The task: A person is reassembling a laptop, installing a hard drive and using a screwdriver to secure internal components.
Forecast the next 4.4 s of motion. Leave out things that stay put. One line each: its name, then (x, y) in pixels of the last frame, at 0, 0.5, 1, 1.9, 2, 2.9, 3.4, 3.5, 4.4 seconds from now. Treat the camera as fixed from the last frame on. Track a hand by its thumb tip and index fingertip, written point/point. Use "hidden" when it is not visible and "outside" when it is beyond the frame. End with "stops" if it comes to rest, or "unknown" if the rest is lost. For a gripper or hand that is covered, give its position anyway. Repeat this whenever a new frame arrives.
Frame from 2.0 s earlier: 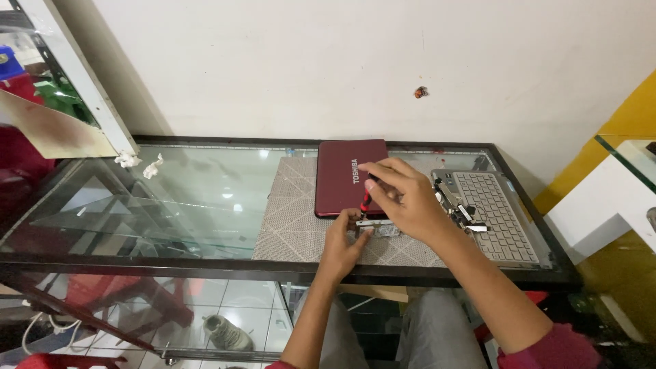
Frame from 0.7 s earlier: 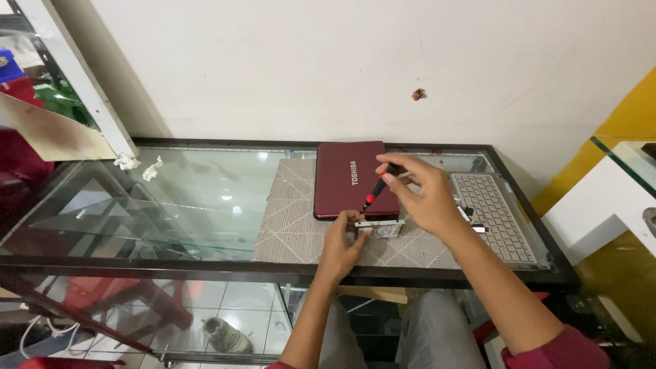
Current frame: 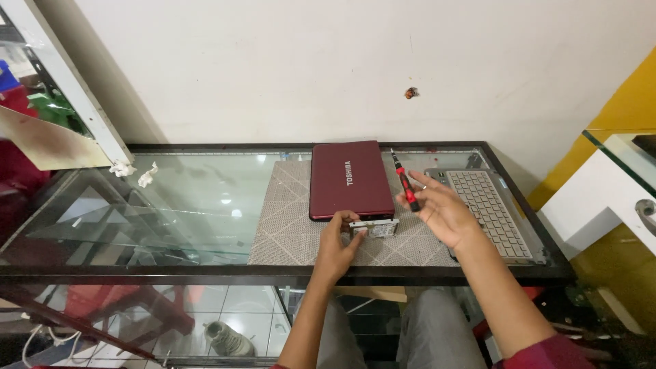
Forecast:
red and black screwdriver: (405, 183) (402, 190) (411, 197) hidden hidden (409, 212) stops
silver laptop hard drive: (374, 227) (374, 226) (374, 227) (373, 227) (373, 227) (420, 212) (425, 208) stops
maroon Toshiba laptop: (351, 179) (351, 179) (351, 179) (351, 179) (351, 179) (349, 179) (346, 182) (345, 187) (345, 193)
left hand: (364, 233)/(355, 217) (364, 233)/(356, 219) (364, 232)/(356, 219) (363, 232)/(361, 221) (364, 232)/(362, 219) (372, 220)/(366, 196) (363, 223)/(356, 198) (361, 230)/(353, 204) (307, 229)/(286, 221)
right hand: (415, 196)/(410, 175) (398, 197)/(395, 187) (405, 200)/(406, 197) (393, 236)/(380, 220) (386, 231)/(377, 219) (431, 219)/(434, 205) (398, 233)/(395, 222) (398, 231)/(396, 223) (353, 246)/(364, 200)

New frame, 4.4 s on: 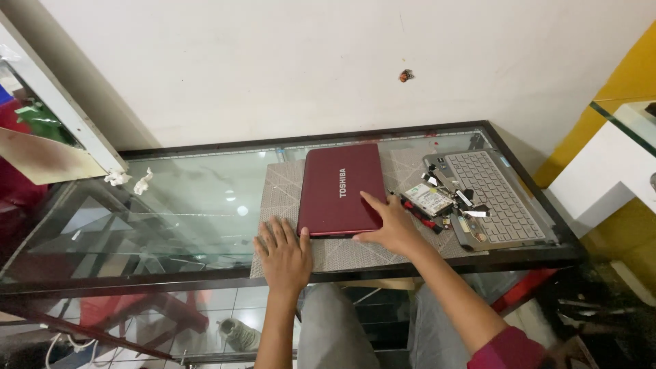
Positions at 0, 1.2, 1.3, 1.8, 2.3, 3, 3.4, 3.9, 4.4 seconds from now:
left hand: (307, 229)/(285, 222) (288, 227)/(282, 214) (274, 232)/(272, 213) (274, 234)/(274, 225) (284, 224)/(285, 215) (297, 231)/(296, 227) (285, 225)/(286, 212) (284, 228)/(281, 222) (287, 224)/(286, 221)
right hand: (354, 243)/(363, 195) (362, 199)/(375, 195) (362, 201)/(375, 196) (366, 201)/(379, 195) stops

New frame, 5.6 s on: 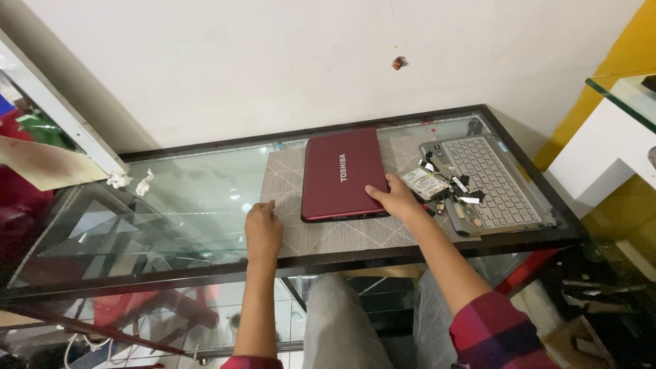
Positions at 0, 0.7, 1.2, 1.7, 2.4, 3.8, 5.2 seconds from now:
maroon Toshiba laptop: (343, 174) (345, 171) (345, 159) (345, 152) (326, 164) (363, 160) (334, 181)
left hand: (269, 214)/(271, 203) (332, 209)/(311, 198) (343, 193)/(299, 159) (359, 184)/(299, 153) (329, 190)/(276, 184) (305, 174)/(305, 151) (261, 187)/(271, 173)
right hand: (363, 189)/(383, 179) (359, 192)/(375, 171) (362, 200)/(373, 166) (361, 188)/(370, 162) (338, 205)/(353, 180) (358, 209)/(374, 185) (375, 185)/(400, 153)

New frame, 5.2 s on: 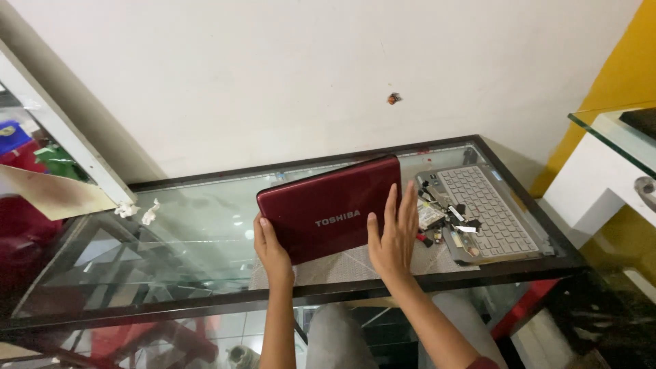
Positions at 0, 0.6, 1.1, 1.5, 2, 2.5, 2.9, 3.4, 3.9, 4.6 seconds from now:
left hand: (261, 219)/(271, 205) (261, 220)/(267, 201) (263, 219)/(267, 200) (249, 224)/(267, 200) (273, 214)/(272, 204) (355, 196)/(321, 175) (346, 231)/(307, 209) (275, 242)/(273, 231) (271, 244)/(275, 237) (290, 245)/(276, 230)
right hand: (372, 215)/(394, 184) (331, 218)/(335, 188) (322, 211)/(349, 182) (294, 235)/(272, 218) (361, 192)/(397, 160) (392, 182)/(395, 162) (392, 181)/(393, 164) (393, 180)/(394, 163) (392, 177)/(393, 160) (358, 235)/(409, 175)

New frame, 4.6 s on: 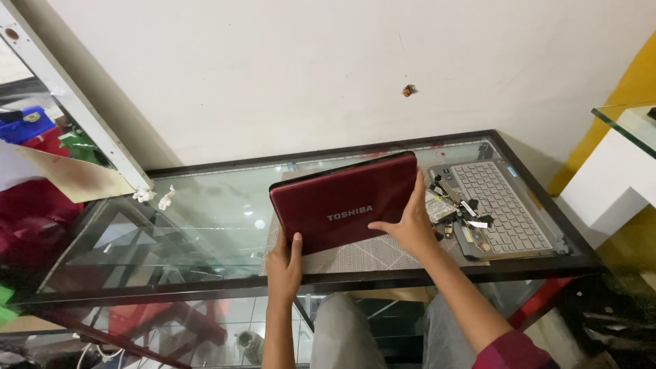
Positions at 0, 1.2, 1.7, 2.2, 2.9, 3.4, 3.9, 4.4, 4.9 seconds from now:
maroon Toshiba laptop: (345, 204) (352, 227) (352, 226) (351, 226) (329, 232) (355, 223) (357, 231) (351, 229) (349, 229)
left hand: (300, 231)/(287, 216) (303, 218)/(300, 217) (308, 254)/(279, 241) (293, 236)/(279, 229) (301, 192)/(286, 205) (354, 172)/(340, 172) (370, 185)/(358, 185) (398, 286)/(374, 229) (397, 291)/(385, 251)
right hand: (367, 226)/(421, 168) (377, 226)/(413, 207) (359, 262)/(350, 236) (387, 230)/(395, 216) (357, 276)/(385, 260) (356, 263)/(375, 278) (357, 262)/(363, 264) (347, 282)/(345, 279) unknown

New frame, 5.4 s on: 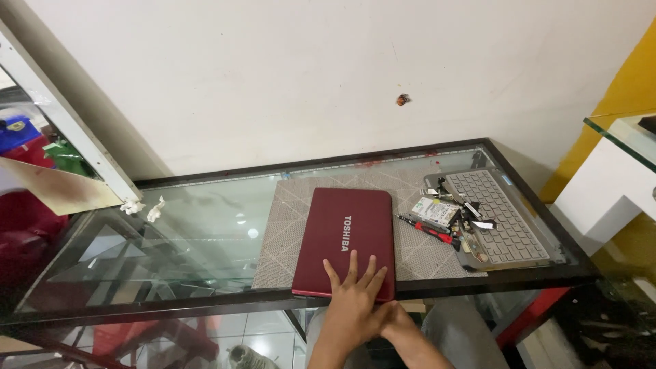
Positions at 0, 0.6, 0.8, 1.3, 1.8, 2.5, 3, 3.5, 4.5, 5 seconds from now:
maroon Toshiba laptop: (345, 242) (344, 240) (338, 236) (309, 243) (304, 243) (322, 224) (350, 225) stops
left hand: (394, 303)/(383, 266) (390, 302)/(376, 282) (375, 292)/(360, 261) (235, 243)/(246, 236) (237, 251)/(242, 247) (248, 191)/(260, 198) (297, 176)/(300, 181) (304, 198)/(287, 190) (336, 263)/(329, 250) (332, 262)/(329, 253)

